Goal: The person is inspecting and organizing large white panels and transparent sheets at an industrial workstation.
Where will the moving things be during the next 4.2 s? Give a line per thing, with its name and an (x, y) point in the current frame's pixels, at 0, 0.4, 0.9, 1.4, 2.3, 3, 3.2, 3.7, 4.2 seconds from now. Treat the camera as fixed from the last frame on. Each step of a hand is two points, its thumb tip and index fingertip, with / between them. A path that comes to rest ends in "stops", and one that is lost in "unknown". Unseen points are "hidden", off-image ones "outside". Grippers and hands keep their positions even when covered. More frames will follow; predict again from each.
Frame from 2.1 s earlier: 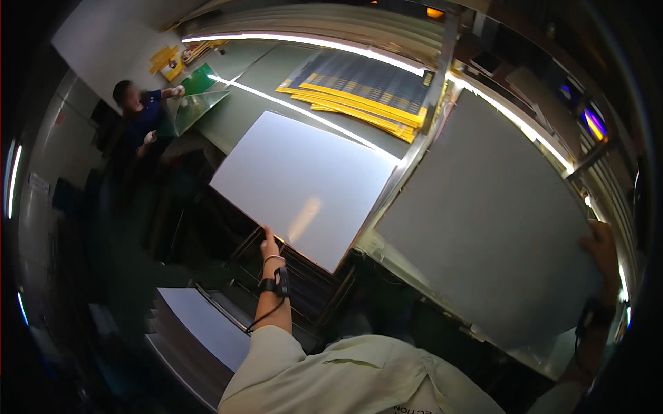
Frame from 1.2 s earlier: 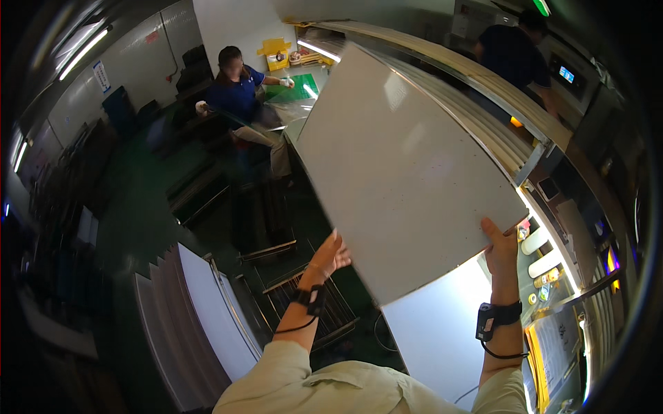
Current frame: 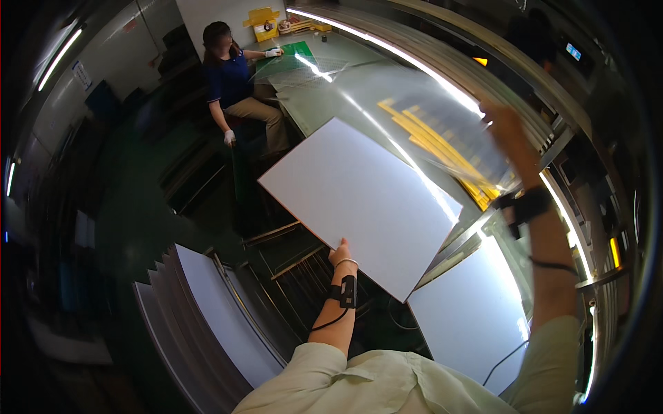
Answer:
large white panel: (360, 205) (359, 192) (397, 185) stops
transparent film with sparse markings: (425, 129) (464, 155) (491, 314) (473, 328) (502, 334) (511, 319) (495, 323) (490, 321) (497, 315)
left hand: (345, 238)/(342, 240) (342, 217)/(339, 225) (407, 244)/(403, 240) (431, 239)/(422, 247) (503, 228)/(503, 226) (506, 219)/(507, 217) (492, 234)/(489, 234) (486, 237)/(497, 230) (490, 237)/(494, 225)
right hand: (484, 115)/(482, 112) (590, 248)/(584, 227) (468, 373)/(469, 366) (457, 399)/(453, 399) (476, 403)/(475, 405) (477, 402)/(476, 405) (471, 413)/outside outside (513, 363)/(522, 358)

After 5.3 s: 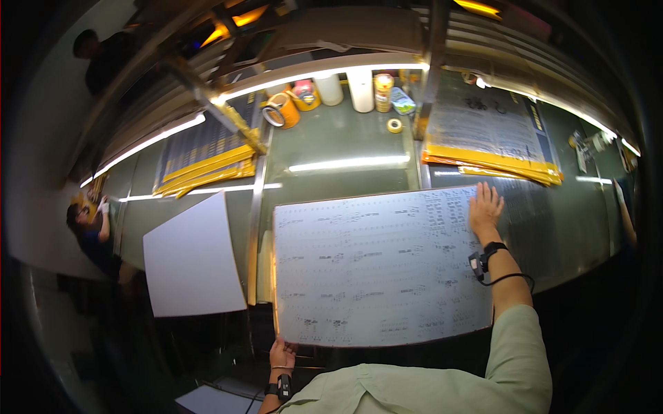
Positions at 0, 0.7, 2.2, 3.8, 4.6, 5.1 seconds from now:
large white panel: (194, 261) (194, 261) (198, 268) hidden outside outside
large white panel: (381, 267) (380, 275) (157, 42) hidden hidden hidden
transparent film with sparse markings: (381, 267) (381, 282) hidden hidden hidden hidden
left hand: (277, 335)/(284, 335) (268, 328)/(275, 334) (205, 315)/(219, 317) unknown
right hand: (473, 200)/(482, 183) (476, 231)/(485, 211) (162, 88)/(163, 86) outside/(276, 406) outside outside/(340, 406)

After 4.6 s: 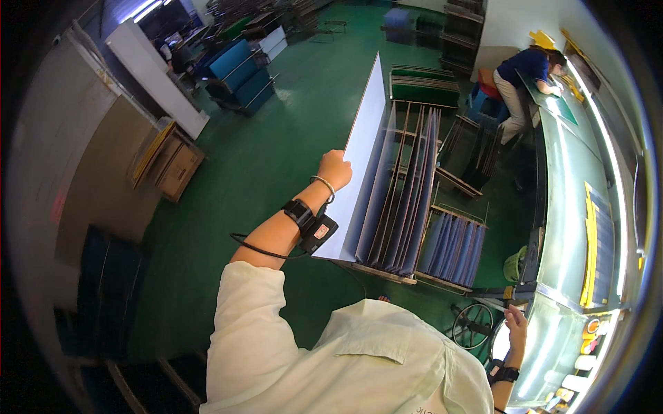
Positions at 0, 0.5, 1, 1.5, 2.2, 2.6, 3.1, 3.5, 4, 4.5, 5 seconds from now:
left hand: (348, 163)/(342, 161) (388, 155)/(380, 153) (492, 215)/(489, 201) outside outside outside unknown
right hand: (509, 314)/(511, 307) (499, 334)/(500, 329) outside outside outside outside unknown

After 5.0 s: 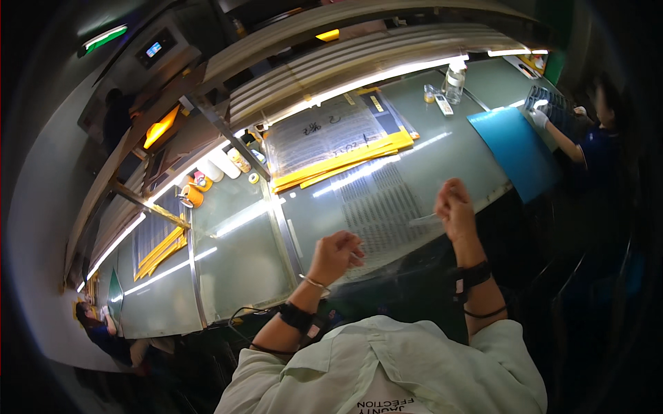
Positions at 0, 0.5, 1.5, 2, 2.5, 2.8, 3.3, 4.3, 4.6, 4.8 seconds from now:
transparent printed sheet: (368, 269) (302, 258) (239, 222) (311, 252) (337, 243) (335, 243) (352, 256) (295, 169) (353, 199) (380, 214)
left hand: (351, 239)/(355, 243) (271, 221)/(274, 224) (154, 233)/(167, 225) (293, 232)/(286, 216) (313, 223)/(313, 222) (306, 221)/(308, 218) (334, 240)/(336, 243) (227, 192)/(233, 182) (355, 240)/(367, 235) (372, 262)/(380, 258)
right hand: (453, 185)/(454, 188) (418, 266)/(418, 270) (321, 222)/(318, 224) (302, 216)/(303, 211) (321, 216)/(324, 215) (323, 223)/(326, 220) (335, 214)/(341, 211) (407, 256)/(399, 258) (451, 249)/(446, 246) (442, 242)/(444, 236)

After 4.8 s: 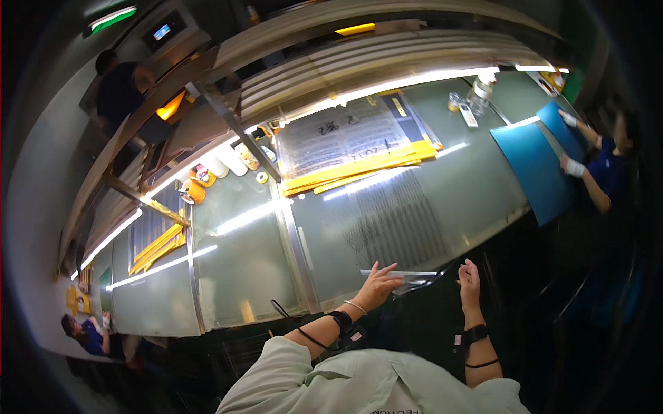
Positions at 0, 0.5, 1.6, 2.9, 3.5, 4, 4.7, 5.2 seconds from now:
transparent printed sheet: (399, 233) (398, 227) (397, 224) (319, 274) (203, 269) (159, 264) hidden hidden
transparent sheet with dark stripes: (396, 219) (396, 219) (396, 219) (315, 275) (202, 269) (165, 264) hidden hidden
yellow-edged plastic sleeve: (153, 233) (153, 233) (153, 233) (153, 233) (146, 233) (134, 239) (151, 231) (151, 231)
left hand: (390, 286)/(400, 282) (386, 287)/(398, 279) (378, 295)/(396, 267) (181, 273)/(183, 272) (160, 234)/(160, 233) (131, 239)/(133, 237) (157, 277)/(151, 272) (188, 405)/(185, 403)
right hand: (462, 268)/(463, 261) (451, 248)/(449, 249) (433, 236)/(443, 234) (388, 314)/(383, 301) (216, 275)/(222, 267) (171, 258)/(174, 252) (156, 250)/(160, 244) (119, 239)/(117, 237)

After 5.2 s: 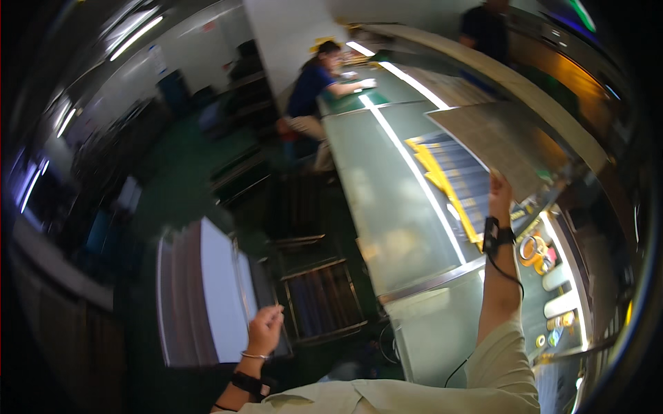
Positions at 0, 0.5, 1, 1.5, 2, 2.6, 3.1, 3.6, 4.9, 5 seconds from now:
large white panel: (497, 145) (425, 187) (396, 211) (381, 214) (381, 214) (381, 214) (381, 214) (381, 214) (369, 227) (362, 227)
large white panel: hidden hidden (170, 307) (171, 303) (71, 286) (246, 291) (473, 376) (447, 366) (389, 289) (389, 289)
transparent film with grid markings: hidden (426, 187) (395, 212) (381, 214) (381, 214) (381, 214) (381, 214) (381, 214) (450, 164) (443, 166)
left hand: (279, 317)/(279, 309) (145, 333)/(140, 326) (154, 326)/(152, 324) (149, 314)/(151, 319) unknown
right hand: (493, 179)/(493, 174) (463, 271)/(461, 264) (464, 258)/(463, 259) (420, 309)/(422, 301) (245, 320)/(244, 316) (336, 357)/(350, 335) (553, 311)/(557, 306) (482, 349)/(498, 338) (455, 182)/(446, 175) (466, 188)/(451, 178)

